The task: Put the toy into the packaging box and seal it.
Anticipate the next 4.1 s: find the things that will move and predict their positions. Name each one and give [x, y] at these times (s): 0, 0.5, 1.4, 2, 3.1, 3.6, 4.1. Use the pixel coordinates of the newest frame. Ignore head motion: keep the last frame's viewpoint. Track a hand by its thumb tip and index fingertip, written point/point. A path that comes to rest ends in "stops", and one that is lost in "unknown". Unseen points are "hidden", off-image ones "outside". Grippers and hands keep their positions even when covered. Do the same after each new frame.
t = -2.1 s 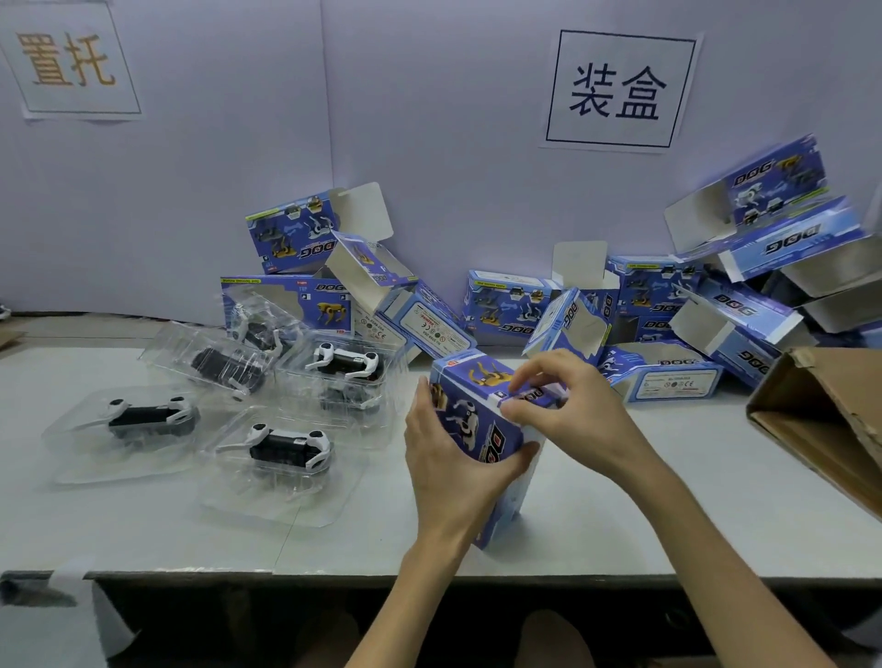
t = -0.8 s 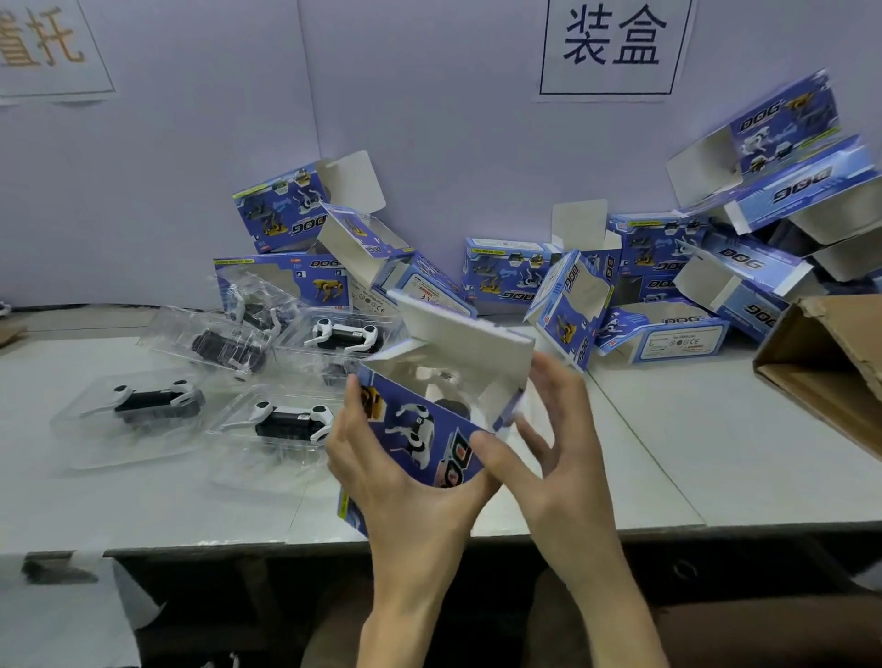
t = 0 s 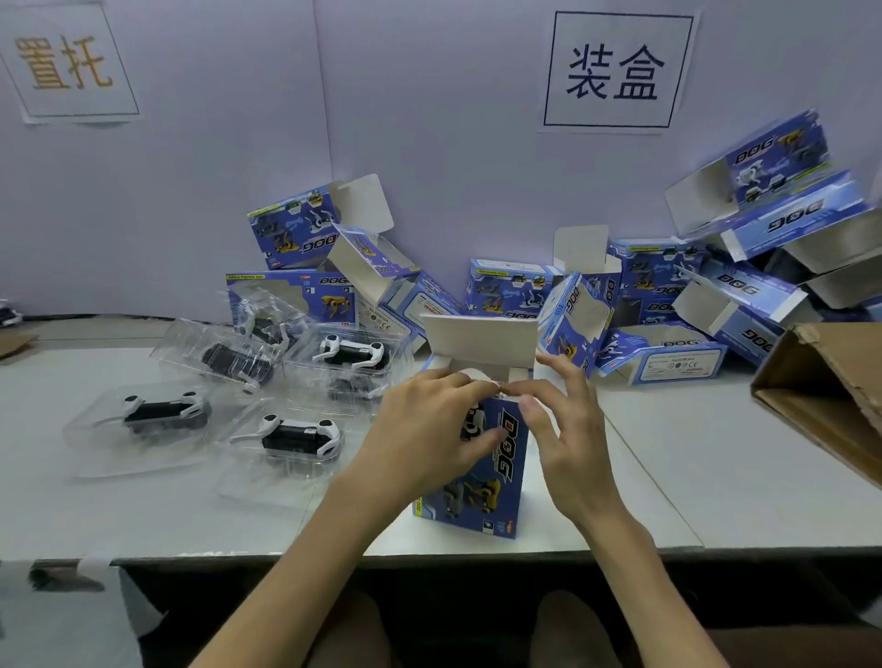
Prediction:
left hand: [512, 423]/[506, 381] [534, 420]/[516, 359] [533, 434]/[527, 379] [526, 448]/[527, 370] [474, 431]/[476, 382] [427, 411]/[428, 388] [441, 402]/[440, 391]
right hand: [527, 391]/[500, 389] [515, 381]/[498, 357] [518, 374]/[503, 337] [492, 362]/[474, 332] [501, 384]/[491, 383] [523, 377]/[494, 380] [531, 400]/[496, 374]

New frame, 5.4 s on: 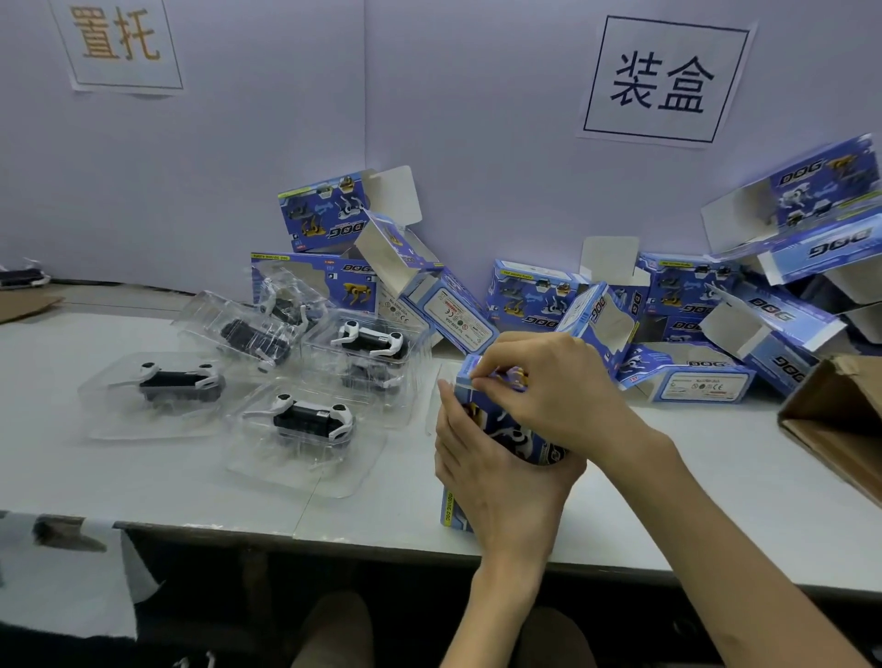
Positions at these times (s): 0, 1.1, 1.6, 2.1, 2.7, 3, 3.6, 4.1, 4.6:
blue DOG toy box: [499, 441] [513, 452] [516, 452] [516, 452] [517, 453] [518, 449] [559, 450] outside hidden
left hand: [591, 444]/[444, 374] [574, 442]/[482, 379] [469, 384]/[483, 374] [472, 384]/[472, 382] [468, 384]/[472, 385] [500, 422]/[483, 354] [561, 507]/[590, 421] [513, 504]/[514, 448] [510, 503]/[516, 489]
right hand: [472, 374]/[473, 379] [524, 415]/[514, 380] [553, 410]/[542, 383] [554, 410]/[547, 380] [557, 408]/[546, 391] [559, 411]/[548, 394] [635, 408]/[594, 435] [881, 364]/[874, 369] [544, 449]/[566, 406]

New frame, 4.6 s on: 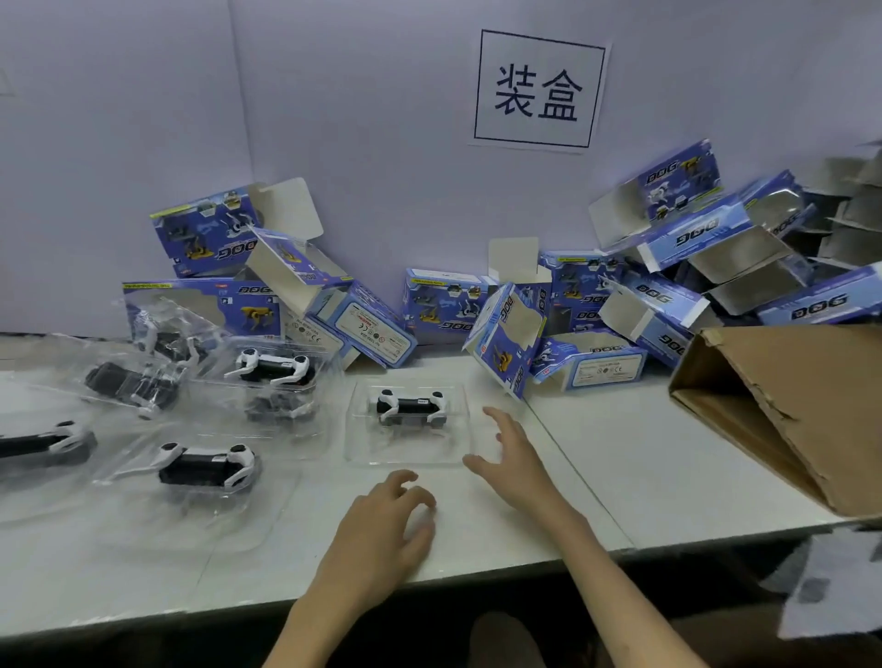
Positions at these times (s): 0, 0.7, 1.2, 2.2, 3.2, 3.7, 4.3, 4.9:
blue DOG toy box: [504, 339] [491, 326] [470, 328] [477, 395] [429, 441] [340, 404] [287, 369] [331, 398]
robot dog toy in clear plastic tray: [409, 410] [409, 410] [409, 410] hidden hidden hidden [438, 415] [479, 444]
left hand: [434, 519]/[439, 502] [430, 509]/[439, 495] [416, 354]/[373, 338] [407, 385]/[406, 397] [351, 387]/[363, 400] [336, 429]/[317, 408] [331, 413]/[290, 397] [374, 444]/[291, 415]
right hand: [465, 455]/[482, 408] [502, 345]/[503, 348] [455, 296]/[466, 305] [522, 386]/[521, 413] [504, 370]/[479, 363] [410, 339]/[384, 336] [458, 440]/[457, 428] [483, 473]/[500, 431]

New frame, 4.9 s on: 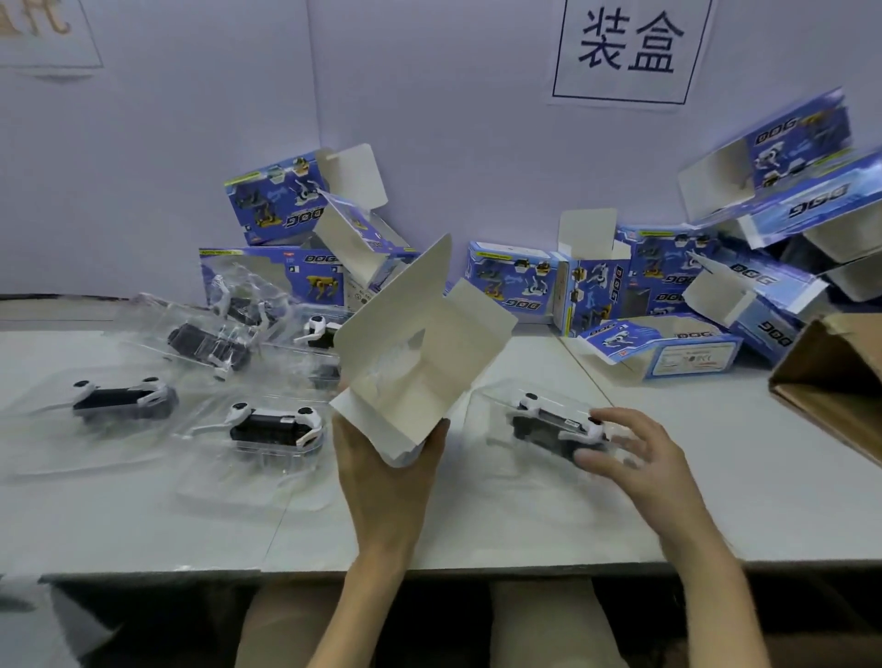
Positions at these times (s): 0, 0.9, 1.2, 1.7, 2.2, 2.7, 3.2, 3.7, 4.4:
blue DOG toy box: [411, 365] [469, 412] [466, 414] [483, 382] [470, 406] [510, 439] stops
robot dog toy in clear plastic tray: [554, 428] [655, 424] [611, 425] [518, 369] [504, 369] [491, 369] hidden hidden hidden
left hand: [449, 418]/[363, 383] [474, 454]/[413, 373] [470, 460]/[429, 381] [480, 437]/[412, 376] [461, 429]/[414, 375] [476, 461]/[449, 395] [466, 436]/[418, 367] [488, 381]/[480, 334] [619, 406]/[547, 360]
right hand: [565, 460]/[584, 415] [742, 474]/[763, 434] [647, 475]/[667, 424] [743, 421]/[729, 383] [702, 429]/[684, 419] [477, 232]/[498, 273] [446, 351]/[485, 380] [478, 337]/[497, 356] [568, 330]/[593, 323]

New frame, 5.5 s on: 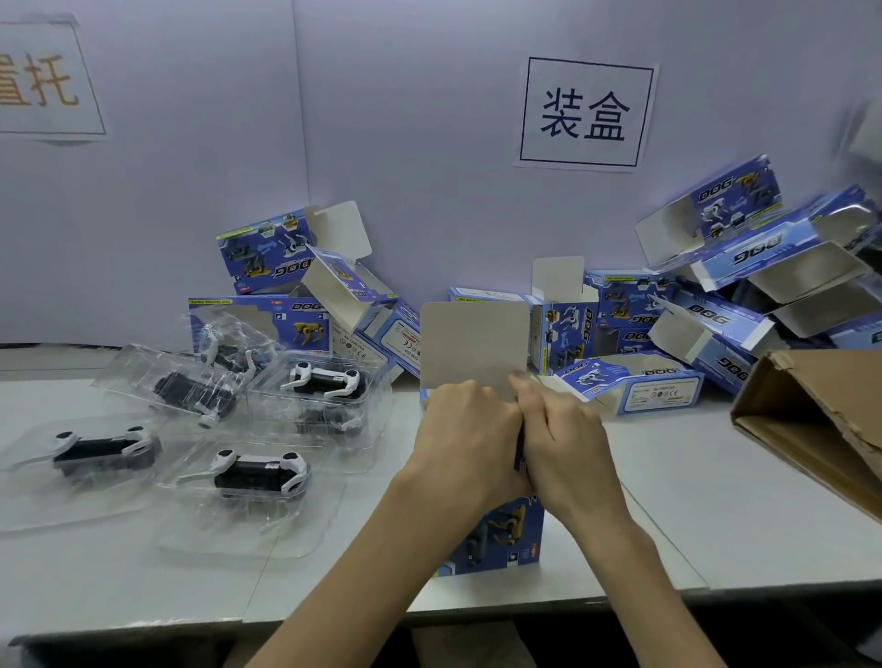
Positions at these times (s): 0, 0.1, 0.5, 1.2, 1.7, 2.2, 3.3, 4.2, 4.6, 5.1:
left hand: [536, 446]/[510, 423] [543, 448]/[513, 426] [567, 458]/[528, 387] [555, 464]/[515, 406] [554, 464]/[515, 408] [553, 467]/[521, 399] [531, 439]/[534, 377] [502, 477]/[505, 473] [496, 492]/[502, 492] [489, 491]/[499, 487]
right hand: [524, 382]/[501, 379] [524, 380]/[497, 394] [533, 403]/[537, 360] [444, 226]/[443, 271] [433, 256]/[456, 311] [422, 288]/[476, 327] [468, 360]/[443, 369] [486, 403]/[452, 391] [487, 406]/[452, 392] [501, 416]/[444, 409]

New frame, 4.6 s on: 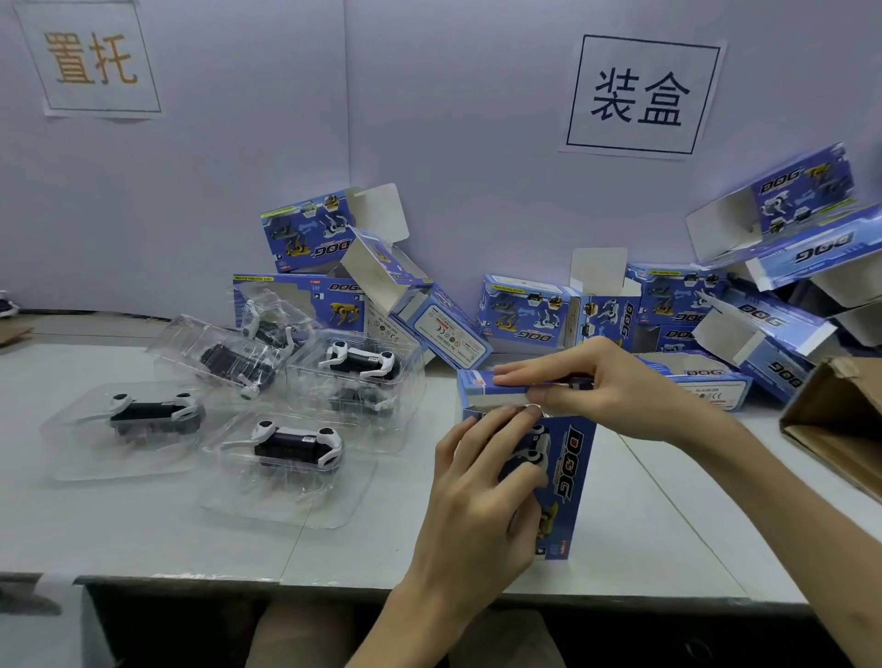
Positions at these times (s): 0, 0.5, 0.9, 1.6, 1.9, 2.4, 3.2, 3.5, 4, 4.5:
blue DOG toy box: [524, 464] [524, 467] [524, 466] [520, 465] [519, 465] [516, 466] [516, 467] [514, 465] [533, 430] [553, 464]
left hand: [533, 481]/[539, 482] [526, 480]/[536, 477] [544, 474]/[549, 463] [565, 459]/[575, 461] [562, 462]/[574, 463] [506, 408]/[513, 388] [493, 409]/[504, 386] [507, 404]/[498, 366] [535, 458]/[498, 365] [535, 534]/[566, 461]
right hand: [528, 394]/[493, 378] [542, 405]/[484, 395] [573, 406]/[563, 397] [600, 404]/[560, 397] [594, 395]/[570, 391] [573, 429]/[568, 404] [566, 418]/[550, 399] [569, 414]/[551, 398] [639, 401]/[603, 398] [627, 468]/[589, 477]

